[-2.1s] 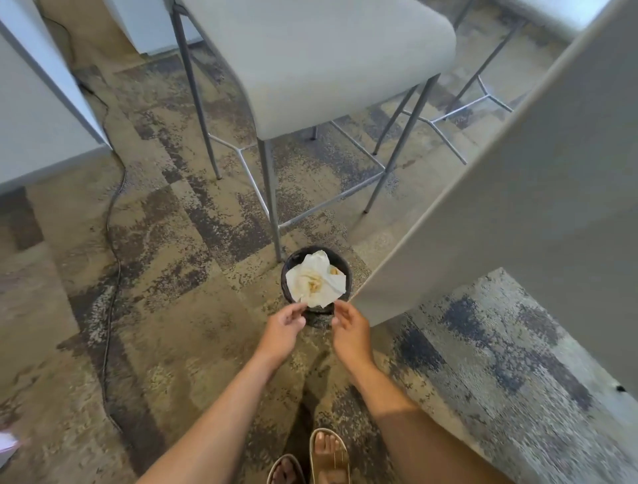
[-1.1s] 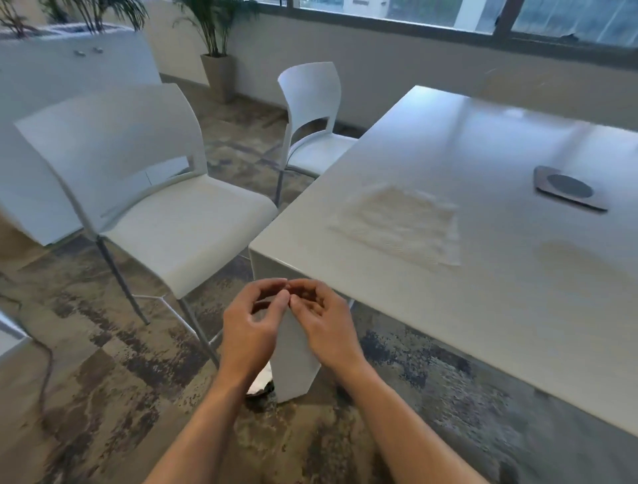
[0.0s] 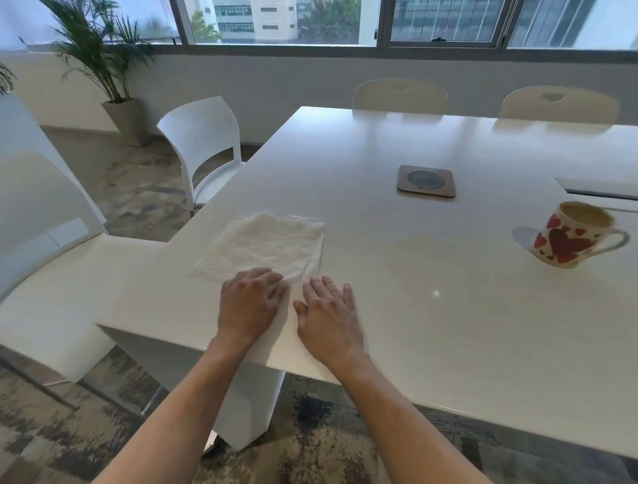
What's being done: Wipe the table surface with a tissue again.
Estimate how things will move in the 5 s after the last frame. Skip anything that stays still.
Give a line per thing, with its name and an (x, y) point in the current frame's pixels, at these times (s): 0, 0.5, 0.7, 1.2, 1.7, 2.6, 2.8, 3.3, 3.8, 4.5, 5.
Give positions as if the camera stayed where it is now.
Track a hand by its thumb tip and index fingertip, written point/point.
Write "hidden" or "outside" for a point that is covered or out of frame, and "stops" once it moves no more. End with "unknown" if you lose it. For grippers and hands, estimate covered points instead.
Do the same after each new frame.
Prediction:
white paper tissue: (265, 247) (262, 242) (260, 214) (307, 155) (457, 208) (486, 267) (483, 269) (467, 266) (422, 244) (411, 272) (463, 290)
left hand: (282, 283)/(279, 278) (248, 241)/(249, 242) (234, 200)/(239, 206) (310, 145)/(312, 164) (468, 177)/(477, 187) (519, 276)/(518, 288) (513, 285)/(504, 281) (528, 292)/(503, 260) (464, 259)/(442, 232) (444, 289)/(421, 254) (506, 324)/(492, 283)
right hand: (299, 298)/(307, 276) (302, 298)/(307, 275) (304, 298)/(307, 274) (315, 291)/(313, 269) (470, 230)/(439, 232) (560, 255)/(507, 253) (565, 257)/(537, 255) (534, 283)/(529, 279) (529, 289)/(528, 276) (532, 288)/(528, 276) (542, 274)/(536, 267)

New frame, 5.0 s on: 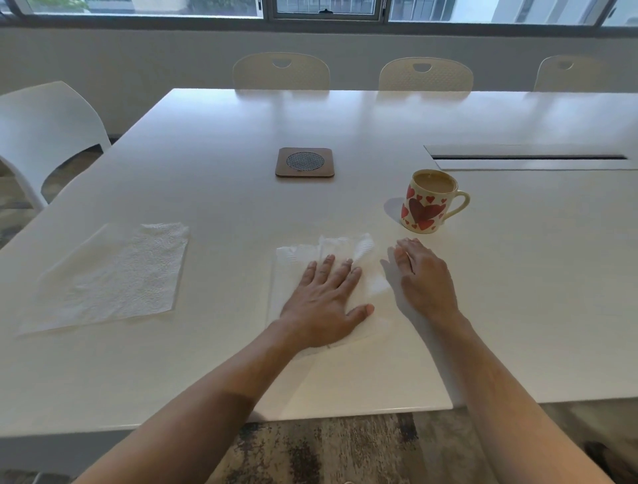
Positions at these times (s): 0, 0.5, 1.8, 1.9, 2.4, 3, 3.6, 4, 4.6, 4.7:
white paper tissue: (327, 279) (316, 289) (275, 240) (271, 248) (353, 247) (274, 239) (339, 254) (373, 271) (281, 302) (293, 303)
left hand: (370, 304)/(359, 263) (239, 250)/(234, 236) (228, 248)/(230, 233) (224, 248)/(225, 231) (218, 252)/(219, 241) (215, 251)/(212, 233) (214, 255)/(210, 236) (218, 255)/(213, 237) (219, 256)/(219, 239) (219, 256)/(219, 240)
right hand: (400, 246)/(398, 239) (282, 298)/(287, 264) (250, 251)/(258, 224) (247, 259)/(251, 231) (333, 245)/(345, 224) (251, 243)/(260, 220) (323, 252)/(335, 230) (350, 265)/(368, 244) (257, 304)/(270, 268) (267, 307)/(282, 269)

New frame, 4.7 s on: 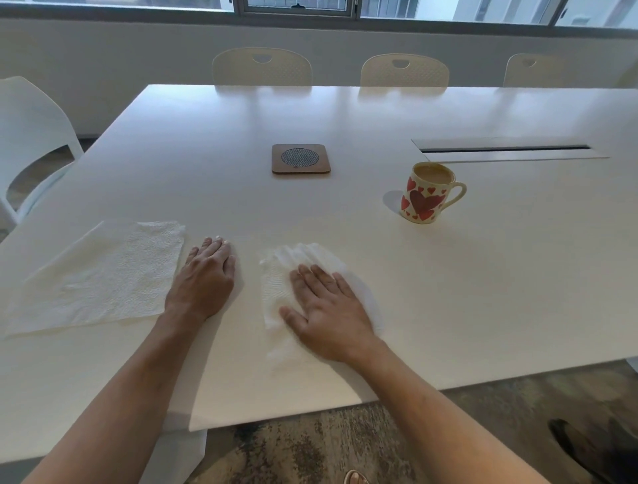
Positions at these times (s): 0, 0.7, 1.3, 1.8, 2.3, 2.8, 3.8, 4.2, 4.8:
white paper tissue: (311, 297) (363, 239) (278, 248) (289, 305) (314, 278) (325, 236) (346, 222) (352, 218) (370, 211)
mug with red hearts: (427, 193) (427, 193) (427, 193) (427, 193) (427, 193) (427, 193) (428, 193) (428, 194) (445, 184)
left hand: (228, 256)/(225, 239) (229, 256)/(228, 244) (232, 249)/(228, 230) (303, 289)/(305, 248) (315, 263)/(322, 253) (324, 231)/(327, 226) (354, 220)/(354, 208) (356, 215)/(363, 201) (394, 211)/(382, 191)
right hand: (286, 303)/(296, 265) (343, 235)/(347, 216) (265, 255)/(258, 232) (281, 296)/(258, 283) (340, 247)/(329, 236) (485, 196)/(482, 191) (461, 187)/(454, 197) (463, 188)/(457, 196) (480, 182)/(473, 187)

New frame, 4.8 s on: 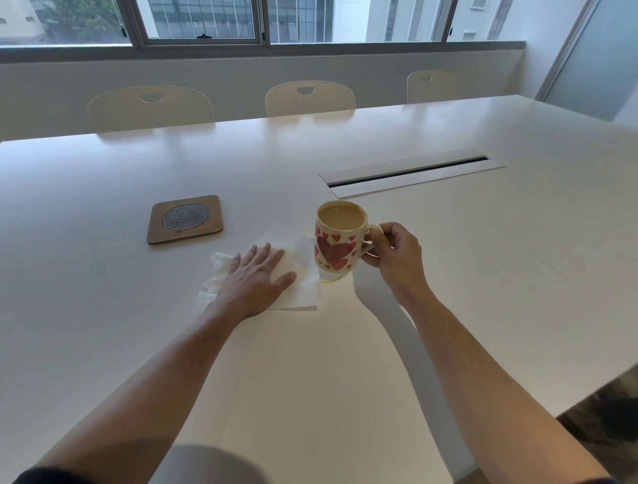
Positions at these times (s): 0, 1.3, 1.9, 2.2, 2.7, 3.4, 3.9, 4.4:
white paper tissue: (267, 274) (323, 299) (284, 333) (249, 293) (274, 269) (322, 326) (275, 371) (283, 377)
mug with red hearts: (339, 237) (342, 232) (334, 239) (333, 241) (336, 240) (334, 237) (329, 250) (329, 254)
left hand: (292, 272)/(280, 246) (334, 306)/(359, 297) (274, 330)/(300, 335) (248, 290)/(273, 284) (303, 265)/(305, 246) (325, 330)/(349, 338) (290, 353)/(297, 367) (285, 355)/(302, 363)
right hand: (374, 231)/(369, 236) (377, 224)/(374, 227) (371, 229)/(366, 234) (370, 231)/(366, 235) (374, 232)/(369, 237) (373, 230)/(368, 233) (364, 243)/(360, 249) (360, 245)/(358, 249)

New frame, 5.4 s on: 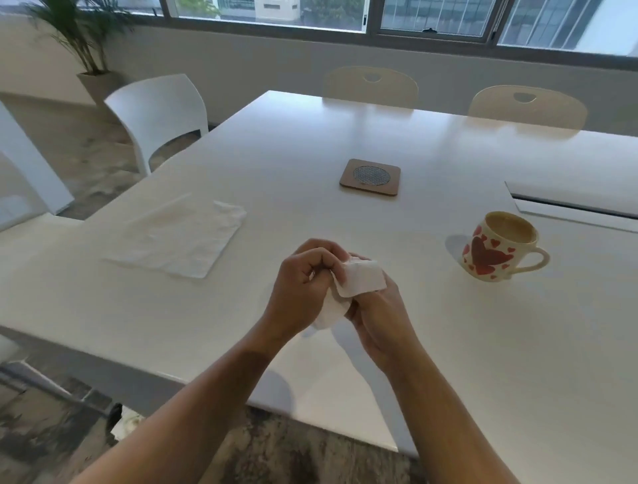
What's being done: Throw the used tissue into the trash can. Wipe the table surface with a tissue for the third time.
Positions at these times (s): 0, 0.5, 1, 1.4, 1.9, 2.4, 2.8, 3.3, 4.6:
white paper tissue: (344, 286) (160, 296) outside outside (46, 450) (84, 415) (84, 415) hidden hidden
white paper tissue: (179, 237) (179, 237) (179, 237) (179, 237) (179, 237) (179, 237) (179, 237) (179, 237) (230, 246)
left hand: (326, 276)/(344, 283) (125, 279)/(141, 265) outside outside (41, 449)/(38, 444) (77, 439)/(78, 426) (58, 432)/(56, 424) outside (235, 262)/(230, 271)
right hand: (339, 281)/(332, 263) (137, 293)/(123, 285) outside outside (52, 454)/(45, 446) (102, 422)/(106, 403) (81, 426)/(83, 415) outside (289, 299)/(303, 282)

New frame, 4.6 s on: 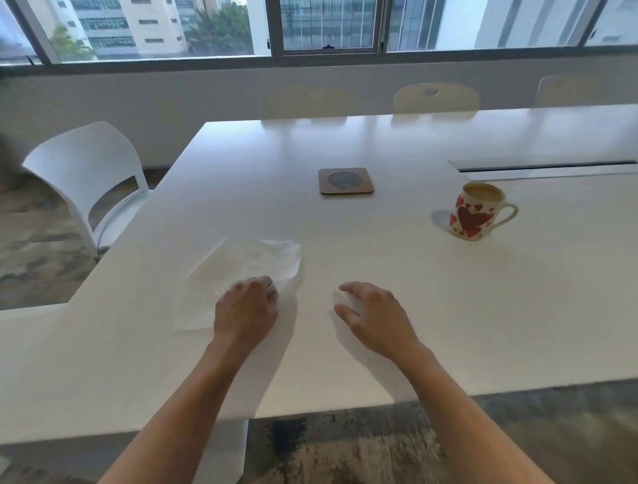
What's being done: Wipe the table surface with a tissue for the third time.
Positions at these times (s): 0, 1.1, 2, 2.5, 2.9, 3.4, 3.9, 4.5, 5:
white paper tissue: (239, 279) (406, 278) (335, 260) (296, 271) (304, 279) (367, 255) (376, 251) (383, 250) (389, 236)
left hand: (271, 289)/(267, 298) (353, 232)/(349, 234) (299, 223)/(301, 215) (313, 248)/(307, 231) (353, 259)/(324, 234) (425, 243)/(398, 218) (438, 229)/(424, 212) (439, 235)/(424, 218) (426, 220)/(428, 222)
right hand: (337, 305)/(339, 287) (428, 259)/(441, 222) (315, 242)/(331, 223) (282, 279)/(282, 244) (368, 285)/(360, 269) (504, 250)/(498, 241) (526, 213)/(531, 201) (506, 208)/(505, 214) (512, 204)/(508, 211)

